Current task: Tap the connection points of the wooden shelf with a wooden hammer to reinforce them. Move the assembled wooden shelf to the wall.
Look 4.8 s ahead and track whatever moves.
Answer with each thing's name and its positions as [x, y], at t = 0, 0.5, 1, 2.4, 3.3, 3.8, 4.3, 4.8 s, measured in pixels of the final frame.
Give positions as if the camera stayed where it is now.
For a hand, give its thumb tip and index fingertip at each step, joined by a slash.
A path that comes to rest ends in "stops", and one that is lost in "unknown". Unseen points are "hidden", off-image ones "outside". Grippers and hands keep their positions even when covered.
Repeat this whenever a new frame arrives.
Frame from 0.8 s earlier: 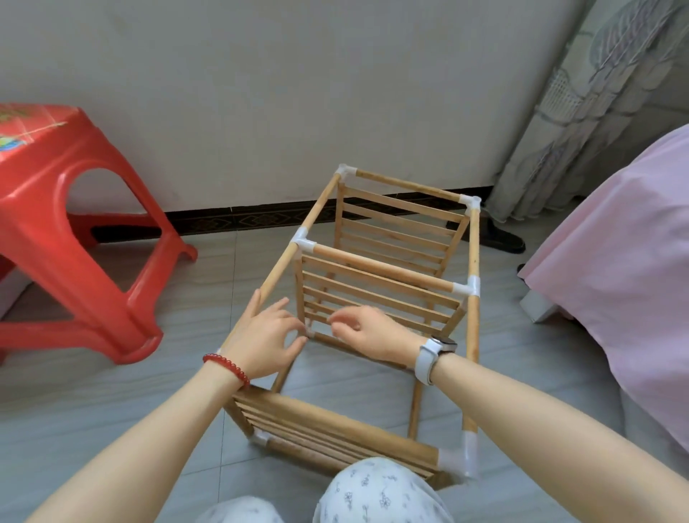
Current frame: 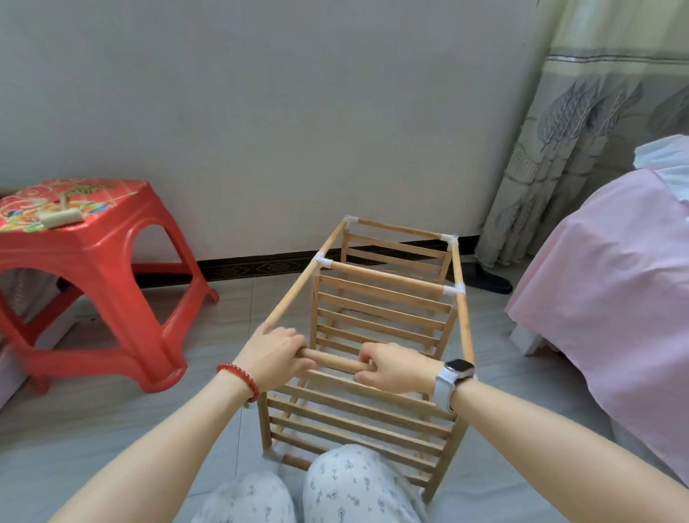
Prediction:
wooden slatted shelf: [377, 329] [410, 280] [397, 252] [381, 189] [377, 161] [375, 173] [357, 117] outside
left hand: [318, 355]/[308, 354] [374, 163]/[361, 165] [376, 201]/[365, 179] [341, 211]/[337, 206] [322, 158]/[305, 157] [304, 185]/[295, 166] [249, 138]/[226, 119] unknown
right hand: [353, 372]/[358, 369] [426, 165]/[424, 163] [391, 201]/[389, 181] [390, 217]/[386, 211] [445, 151]/[443, 152] [450, 173]/[447, 169] [429, 101]/[419, 101] outside

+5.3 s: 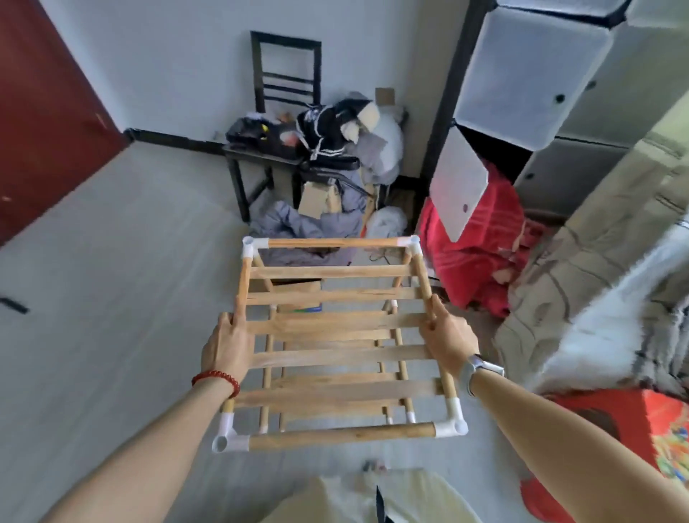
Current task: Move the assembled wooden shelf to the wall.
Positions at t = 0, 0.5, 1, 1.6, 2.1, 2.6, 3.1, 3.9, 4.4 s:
wooden slatted shelf: [336, 350] [141, 300] outside outside hidden hidden hidden hidden hidden
left hand: [242, 330]/[235, 292] [32, 341]/outside outside unknown
right hand: [431, 322]/[428, 301] [205, 232]/[203, 219] outside outside unknown

